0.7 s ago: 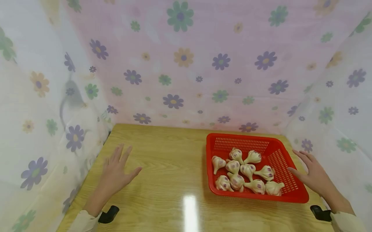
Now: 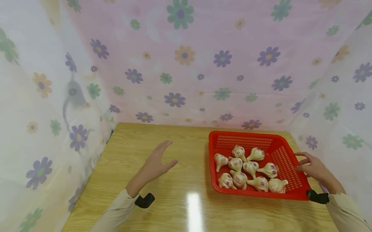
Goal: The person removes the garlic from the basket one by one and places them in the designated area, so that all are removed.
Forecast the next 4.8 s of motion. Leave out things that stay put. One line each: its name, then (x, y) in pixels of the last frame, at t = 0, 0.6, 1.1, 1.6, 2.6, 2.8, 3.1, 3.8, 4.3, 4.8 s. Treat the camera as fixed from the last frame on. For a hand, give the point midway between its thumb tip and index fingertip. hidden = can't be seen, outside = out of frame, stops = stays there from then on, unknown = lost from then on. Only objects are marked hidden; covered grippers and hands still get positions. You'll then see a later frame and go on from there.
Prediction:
white garlic bulb with purple marks: (220, 160) (220, 160) (220, 160) (220, 160) (226, 163) (227, 163) (231, 160) (220, 146) (198, 143) (187, 146)
left hand: (181, 151) (204, 148) (219, 148) (228, 153) (232, 165) (231, 163) (237, 159) (226, 145) (203, 141) (193, 143)

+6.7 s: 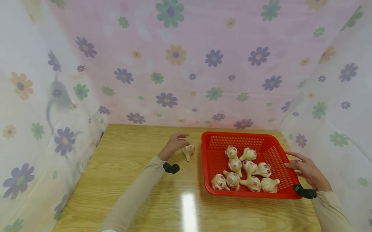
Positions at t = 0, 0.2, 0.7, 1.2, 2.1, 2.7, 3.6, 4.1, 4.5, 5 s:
white garlic bulb with purple marks: (219, 182) (219, 182) (219, 182) (219, 182) (220, 182) (219, 183) (226, 169) (221, 159) (213, 159) (203, 158)
left hand: (195, 139) (199, 137) (214, 141) (227, 153) (232, 180) (228, 185) (236, 168) (230, 159) (222, 158) (210, 156)

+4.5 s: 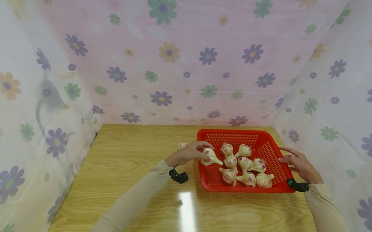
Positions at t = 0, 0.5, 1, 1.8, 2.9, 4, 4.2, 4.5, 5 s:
white garlic bulb with purple marks: (209, 157) (199, 156) (190, 154) (178, 146) (170, 148) stops
left hand: (218, 155) (206, 154) (197, 152) (184, 142) (177, 144) (175, 142) (175, 140) (180, 137) (196, 137)

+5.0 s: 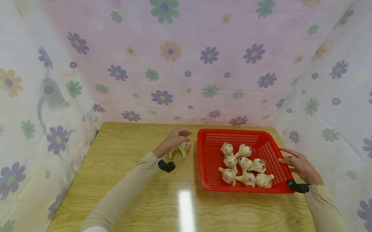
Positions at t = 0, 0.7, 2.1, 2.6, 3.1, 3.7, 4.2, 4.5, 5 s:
white garlic bulb with purple marks: (227, 150) (227, 150) (228, 149) (229, 149) (226, 148) (228, 141) (227, 139) (221, 137) (209, 139)
left hand: (196, 137) (217, 138) (232, 147) (235, 149) (233, 147) (235, 139) (233, 135) (227, 133) (215, 136)

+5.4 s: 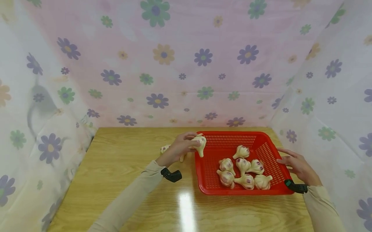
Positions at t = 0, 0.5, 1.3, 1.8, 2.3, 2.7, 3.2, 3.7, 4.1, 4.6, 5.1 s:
white garlic bulb with purple marks: (199, 143) (191, 143) (173, 143) (168, 144) (163, 146) (158, 147) (151, 150) stops
left hand: (205, 140) (197, 140) (179, 140) (172, 140) (168, 141) (163, 142) (157, 145) stops

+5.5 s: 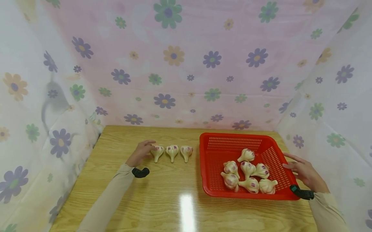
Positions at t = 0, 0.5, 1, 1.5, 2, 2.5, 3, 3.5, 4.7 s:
left hand: (161, 145) (164, 140) (175, 138) (191, 138) (205, 142) (213, 144) (219, 146) (226, 148) (240, 162)

